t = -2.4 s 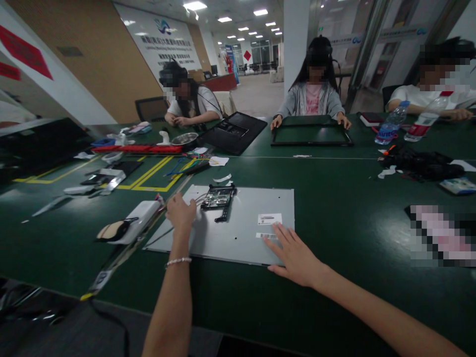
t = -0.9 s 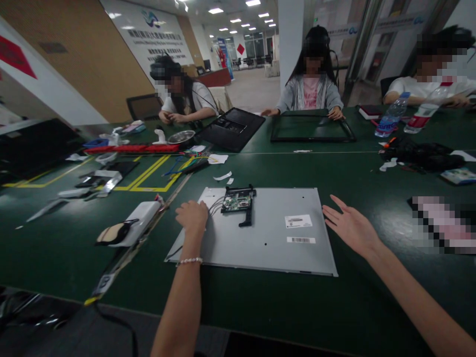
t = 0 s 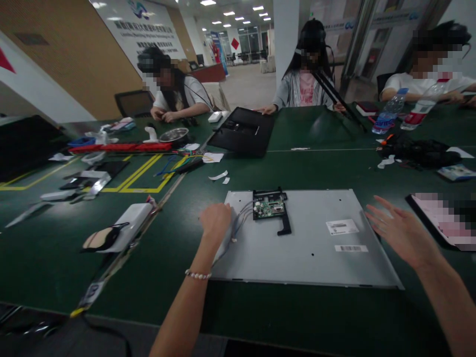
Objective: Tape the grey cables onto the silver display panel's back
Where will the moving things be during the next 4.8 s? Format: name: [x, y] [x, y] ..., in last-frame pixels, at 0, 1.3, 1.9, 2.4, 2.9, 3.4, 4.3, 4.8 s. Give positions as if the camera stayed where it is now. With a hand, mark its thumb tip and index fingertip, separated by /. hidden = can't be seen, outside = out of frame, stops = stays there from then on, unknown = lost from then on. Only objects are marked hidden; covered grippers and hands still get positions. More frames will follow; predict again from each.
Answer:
silver display panel: [296, 236] [323, 238] [332, 241] stops
green circuit board in black bracket: [270, 206] [297, 207] [301, 208] [325, 224] stops
grey cables: [238, 222] [266, 223] [259, 246] [271, 253] [270, 253] [279, 245] stops
left hand: [229, 205]/[223, 213] [258, 207]/[251, 207] [289, 226]/[285, 188] [310, 244]/[310, 198] [309, 244]/[305, 199] [311, 246]/[307, 199] [311, 252]/[308, 205] [253, 185]/[249, 172]
right hand: [392, 207]/[376, 198] [381, 217]/[387, 202] [375, 221]/[380, 206] [375, 222]/[380, 206] [359, 227]/[361, 210] [361, 224]/[361, 208] [335, 241]/[329, 210] [336, 241]/[330, 209]

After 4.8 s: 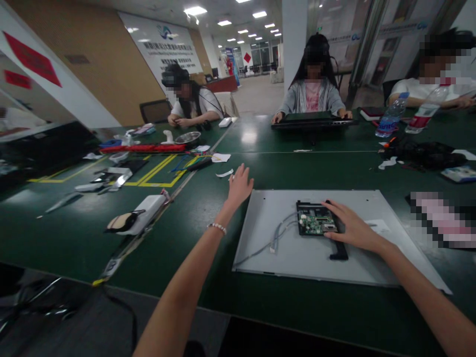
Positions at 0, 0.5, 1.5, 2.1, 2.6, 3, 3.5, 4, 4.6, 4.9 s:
long white tape strip: [224, 174] [224, 174] [232, 181] [231, 186] [259, 195] [269, 199] stops
left hand: [252, 180]/[250, 169] [233, 176]/[231, 176] [231, 185]/[228, 189] [226, 190]/[227, 194] [254, 198]/[258, 198] [263, 202]/[266, 201] [262, 204]/[267, 200] [262, 205]/[266, 203] [261, 205]/[266, 203] [265, 205]/[267, 202]

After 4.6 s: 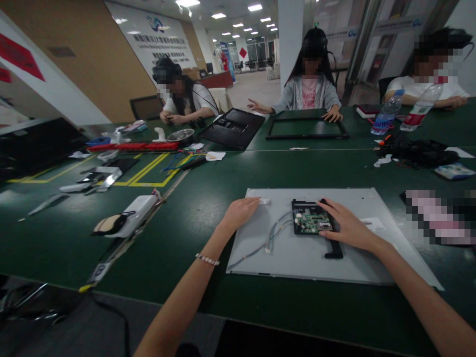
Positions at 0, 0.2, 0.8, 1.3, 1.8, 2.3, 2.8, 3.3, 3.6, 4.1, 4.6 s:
long white tape strip: [264, 201] [265, 202] [262, 202] [261, 200] [269, 192] stops
left hand: [256, 206]/[261, 203] [260, 206]/[262, 202] [254, 203]/[258, 203] [253, 203]/[257, 197] [268, 206]/[268, 194] [255, 201]/[254, 184] [263, 215]/[255, 186] [267, 213]/[260, 184] [300, 235]/[298, 195] [304, 241]/[305, 201] [303, 248]/[305, 206]
right hand: [323, 232]/[318, 204] [323, 232]/[318, 203] [326, 233]/[322, 200] [327, 233]/[324, 199] [328, 234]/[325, 200] [332, 228]/[329, 196] [362, 213]/[362, 196] unknown

